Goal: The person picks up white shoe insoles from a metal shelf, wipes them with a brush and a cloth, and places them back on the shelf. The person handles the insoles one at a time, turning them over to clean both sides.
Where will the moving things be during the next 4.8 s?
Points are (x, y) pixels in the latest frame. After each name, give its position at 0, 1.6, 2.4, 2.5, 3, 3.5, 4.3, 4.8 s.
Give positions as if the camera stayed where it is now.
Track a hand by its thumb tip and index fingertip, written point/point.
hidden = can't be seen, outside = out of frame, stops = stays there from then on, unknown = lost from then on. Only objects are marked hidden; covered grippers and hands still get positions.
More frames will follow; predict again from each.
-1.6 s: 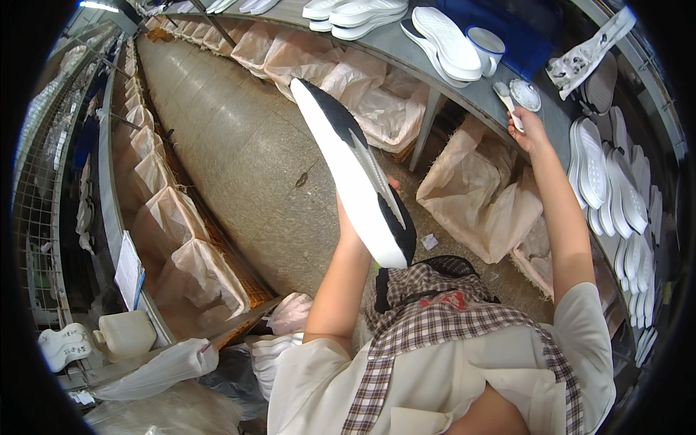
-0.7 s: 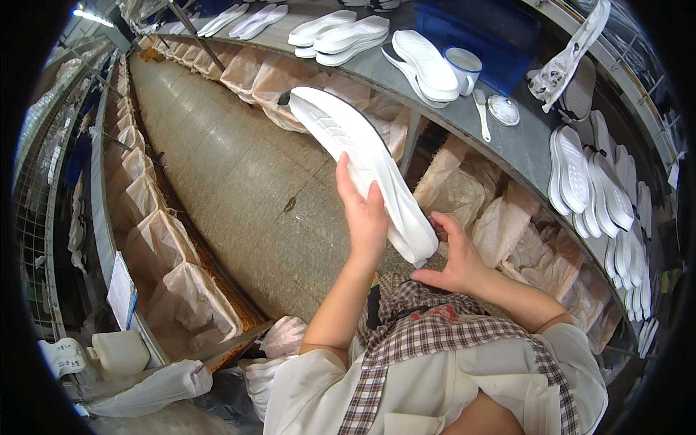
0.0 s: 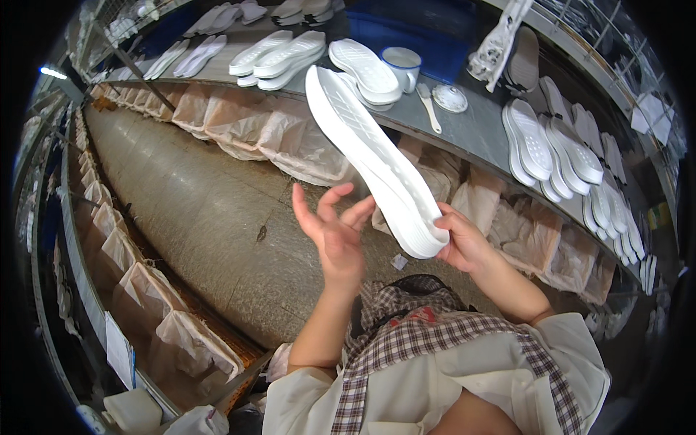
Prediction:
white shoe sole with black tread: (375, 163) (435, 154) (468, 157) (471, 157) (544, 160) (587, 147) (565, 160) (529, 314)
stack of white and black soles: (571, 156) (571, 156) (571, 156) (571, 156) (571, 156) (571, 156) (561, 182) (516, 308)
left hand: (325, 231)/(296, 186) (387, 211)/(360, 182) (385, 208)/(361, 179) (387, 207)/(363, 178) (431, 196)/(418, 167) (569, 128)/(549, 120) (572, 142)/(574, 162) (563, 269)/(564, 221)
right hand: (436, 219)/(419, 206) (468, 215)/(459, 207) (468, 227)/(451, 222) (470, 228)/(453, 223) (568, 216)/(560, 205) (608, 148)/(603, 167) (579, 182)/(565, 170) (540, 312)/(516, 299)

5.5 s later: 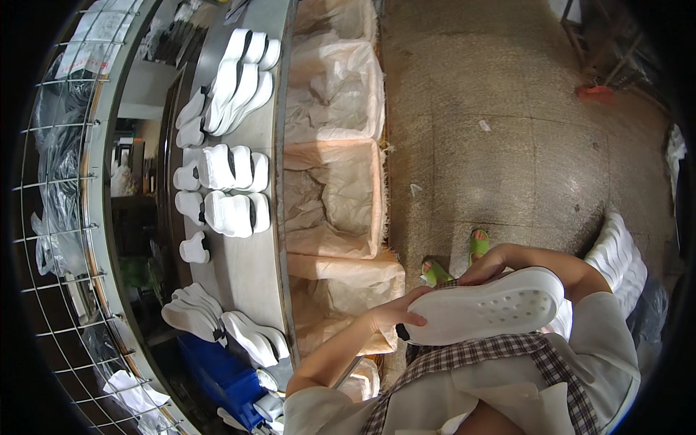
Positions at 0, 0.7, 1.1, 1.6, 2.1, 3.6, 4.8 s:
stack of white and black soles: (481, 302) (335, 190) (360, 183) (361, 185) (361, 185) (361, 185) hidden
stack of white and black soles: (195, 312) (195, 312) (195, 312) (195, 312) (195, 312) (191, 320) (360, 260)
left hand: (426, 326)/(434, 290) (336, 218)/(318, 212) (369, 210)/(354, 209) (359, 214)/(346, 210) (358, 321)/(347, 313) (205, 345)/(209, 332) (331, 250)/(355, 220)
right hand: (457, 288)/(459, 303) (526, 287)/(528, 286) (508, 287)/(509, 290) (492, 258)/(492, 260) (494, 233)/(494, 233) (354, 288)/(346, 271) (431, 298)/(436, 212)

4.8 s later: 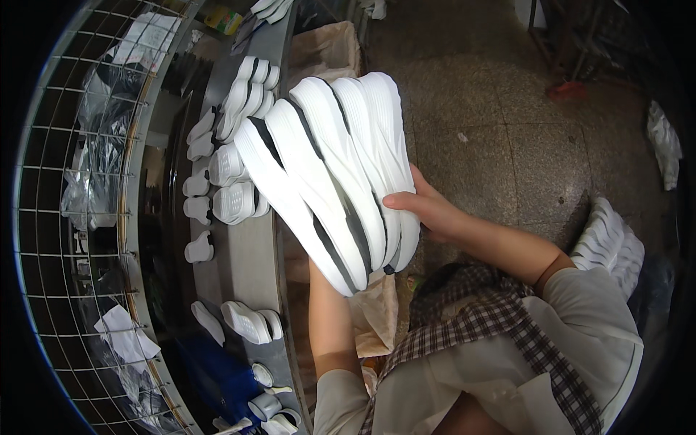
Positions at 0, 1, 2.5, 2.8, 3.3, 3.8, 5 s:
stack of white and black soles: (332, 179) (296, 206) (320, 223) (323, 218) (320, 221) (323, 222) (304, 208)
left hand: (314, 188)/(332, 169) (307, 219)/(321, 202) (284, 222)/(296, 195) (276, 207)/(301, 191) (274, 214)/(297, 197) (280, 212)/(304, 198) (287, 218)/(302, 196)
right hand: (386, 198)/(392, 161) (363, 220)/(357, 169) (360, 170)/(333, 215) (361, 170)/(333, 217) (353, 174)/(322, 222) (356, 178)/(330, 220) (375, 240)/(358, 178)

